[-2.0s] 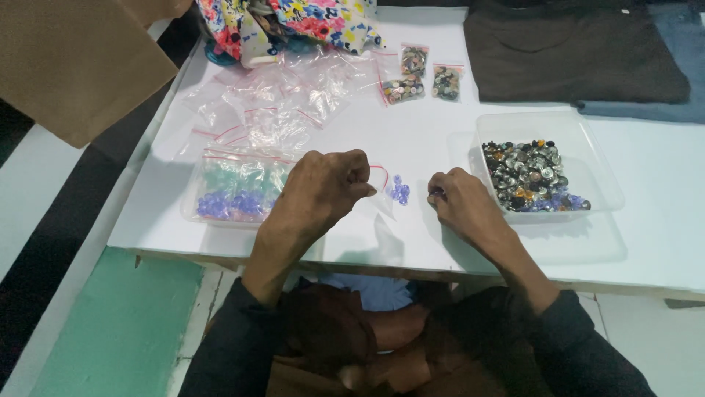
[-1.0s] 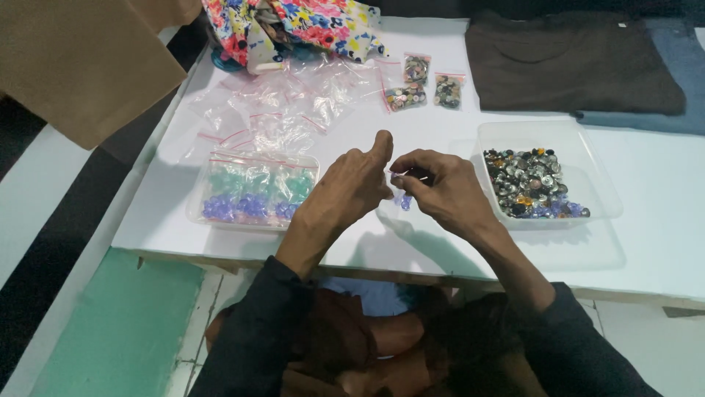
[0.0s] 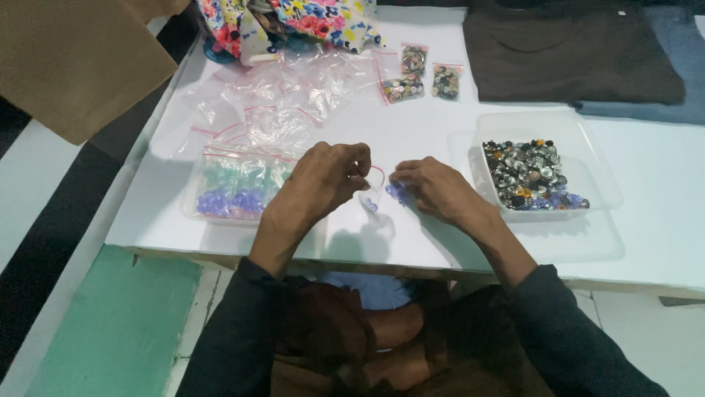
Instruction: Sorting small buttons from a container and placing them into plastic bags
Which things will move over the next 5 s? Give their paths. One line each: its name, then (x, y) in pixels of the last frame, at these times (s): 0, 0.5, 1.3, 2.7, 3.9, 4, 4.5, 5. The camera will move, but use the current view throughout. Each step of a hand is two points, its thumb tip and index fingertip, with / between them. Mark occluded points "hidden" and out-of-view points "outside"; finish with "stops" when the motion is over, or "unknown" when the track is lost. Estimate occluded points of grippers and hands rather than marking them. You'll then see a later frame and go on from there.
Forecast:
small clear zip bag with red seal: (372, 191) (381, 191) (361, 185) (369, 187) (385, 185) (391, 183) (402, 194) (393, 211)
bunch of purple buttons: (397, 192) (398, 192) (397, 192) (371, 201) (385, 195) (392, 200) (401, 205) (390, 225)
left hand: (359, 179)/(362, 177) (370, 181)/(375, 173) (350, 179)/(353, 167) (357, 183)/(361, 155) (378, 182)/(375, 148) (384, 180)/(378, 147) (399, 178)/(395, 174) (397, 182)/(399, 180)
right hand: (417, 188)/(396, 180) (415, 170)/(408, 156) (409, 198)/(395, 187) (402, 198)/(395, 194) (388, 177)/(384, 137) (388, 194)/(402, 134) (410, 186)/(408, 153) (411, 176)/(405, 180)

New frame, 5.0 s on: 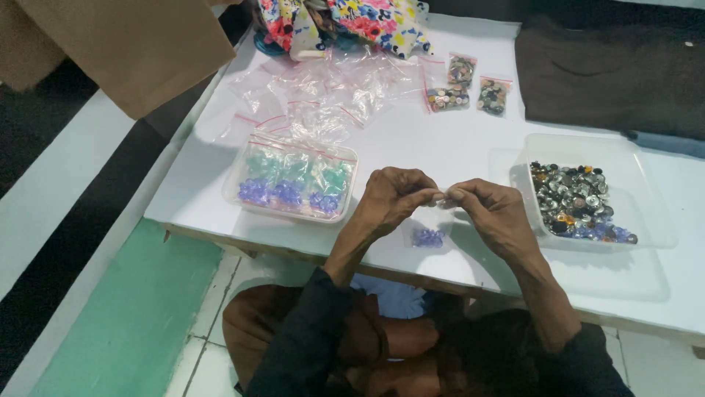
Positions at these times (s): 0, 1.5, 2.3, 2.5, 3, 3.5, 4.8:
small clear zip bag with red seal: (430, 223) (313, 187) hidden hidden hidden hidden hidden
bunch of purple buttons: (427, 237) (312, 204) hidden hidden hidden hidden hidden
left hand: (439, 194)/(440, 193) (330, 162)/(325, 159) (328, 163)/(336, 138) (325, 162)/(339, 136) (330, 143)/(335, 118) (561, 190)/(564, 178) (564, 199)/(565, 196)
right hand: (453, 191)/(445, 193) (322, 219)/(326, 195) (319, 223)/(313, 205) (335, 220)/(318, 201) (322, 224)/(322, 193) (612, 193)/(591, 183) (607, 212)/(593, 203)

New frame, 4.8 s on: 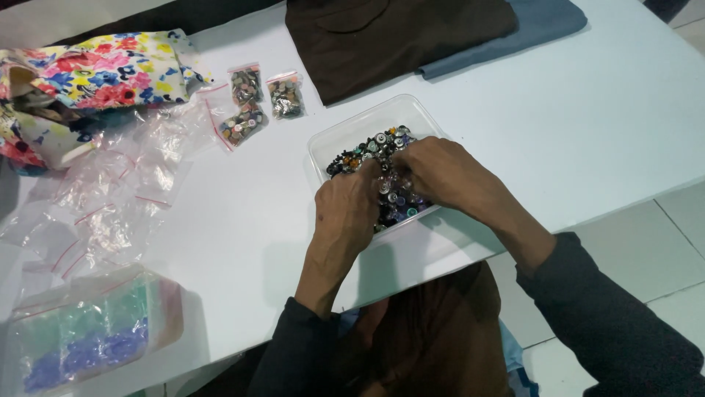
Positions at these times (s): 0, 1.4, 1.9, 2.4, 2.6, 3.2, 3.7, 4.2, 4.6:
left hand: (371, 188)/(377, 180) (376, 202)/(387, 182) (377, 177)/(391, 163) (373, 173)/(387, 154) (373, 173)/(383, 157) (391, 206)/(393, 203) (388, 205)/(397, 191) (399, 189)/(398, 161) (380, 191)/(383, 180)
right hand: (415, 178)/(404, 172) (413, 182)/(397, 168) (429, 194)/(423, 191) (425, 193)/(415, 189) (424, 194)/(423, 186) (427, 185)/(425, 184) (424, 193)/(419, 188) (412, 180)/(417, 186) (393, 183)/(372, 180)

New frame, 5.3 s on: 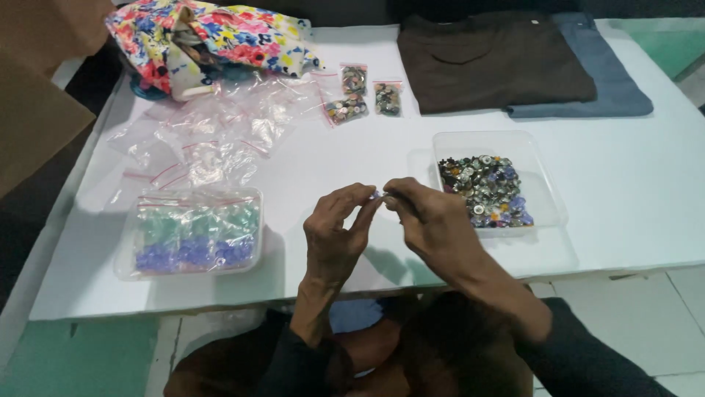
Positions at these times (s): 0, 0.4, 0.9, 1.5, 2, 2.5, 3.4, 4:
pair of purple buttons: (377, 194) (351, 211) (352, 212) (347, 210) (351, 213) stops
left hand: (376, 200)/(374, 191) (349, 218)/(349, 211) (349, 220)/(347, 204) (344, 216)/(343, 200) (346, 218)/(347, 202) (348, 215)/(347, 200) (448, 197)/(452, 192) (483, 170)/(488, 174)
right hand: (389, 200)/(383, 193) (359, 214)/(358, 207) (359, 217)/(355, 202) (357, 215)/(353, 202) (358, 216)/(354, 203) (359, 214)/(355, 200) (531, 183)/(522, 188) (540, 180)/(532, 173)

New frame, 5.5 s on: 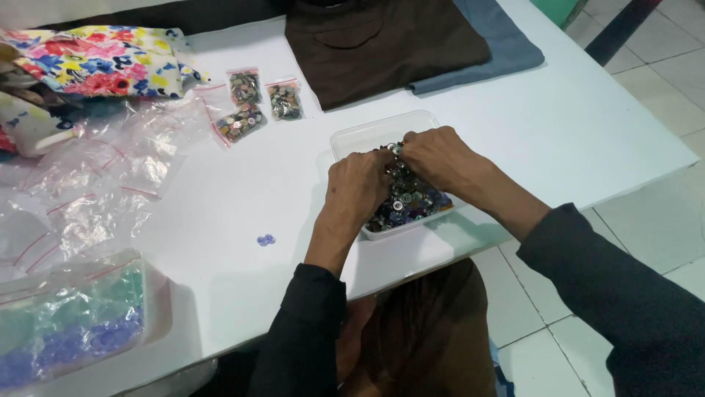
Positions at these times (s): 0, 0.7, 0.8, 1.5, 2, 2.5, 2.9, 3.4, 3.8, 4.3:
few purple buttons: hidden hidden hidden hidden (396, 154) (398, 150) (385, 148) (255, 258) (259, 255) (260, 252)
left hand: (379, 178)/(389, 165) (380, 176)/(388, 160) (379, 176)/(391, 163) (399, 184)/(397, 158) (387, 168)/(391, 159) (390, 168)/(394, 153) (384, 156)/(377, 148) (255, 263)/(248, 255) (256, 263)/(247, 248) (253, 263)/(245, 249)
right hand: (419, 161)/(414, 158) (423, 160)/(423, 158) (443, 168)/(443, 166) (416, 165)/(419, 165) (405, 154)/(392, 153) (408, 155)/(399, 153) (393, 149)/(385, 139) (271, 253)/(268, 249) (267, 258)/(266, 243) (268, 251)/(269, 237)

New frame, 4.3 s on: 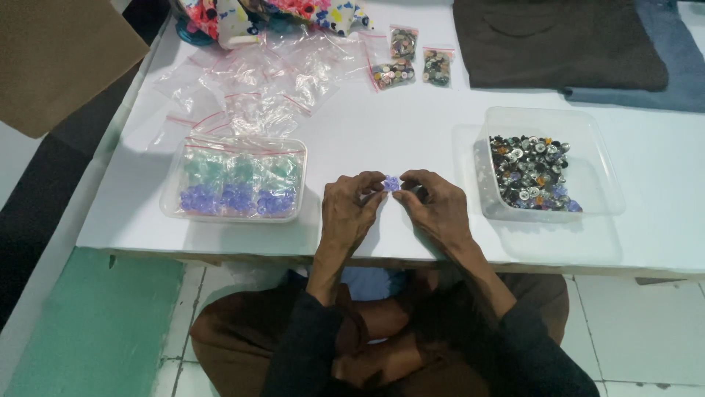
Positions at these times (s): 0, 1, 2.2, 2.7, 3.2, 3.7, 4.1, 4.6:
left hand: (384, 194)/(384, 179) (541, 178)/(547, 177) (521, 180)/(536, 174) (544, 174)/(557, 154) (552, 173)/(556, 166) (554, 171)/(560, 161) (545, 169)/(557, 163) (534, 174)/(541, 169)
right hand: (397, 189)/(403, 177) (575, 178)/(562, 178) (575, 187)/(566, 180) (576, 169)/(562, 175) (574, 164)/(561, 185) (593, 148)/(574, 154) (591, 166)/(577, 160) (551, 172)/(560, 185)

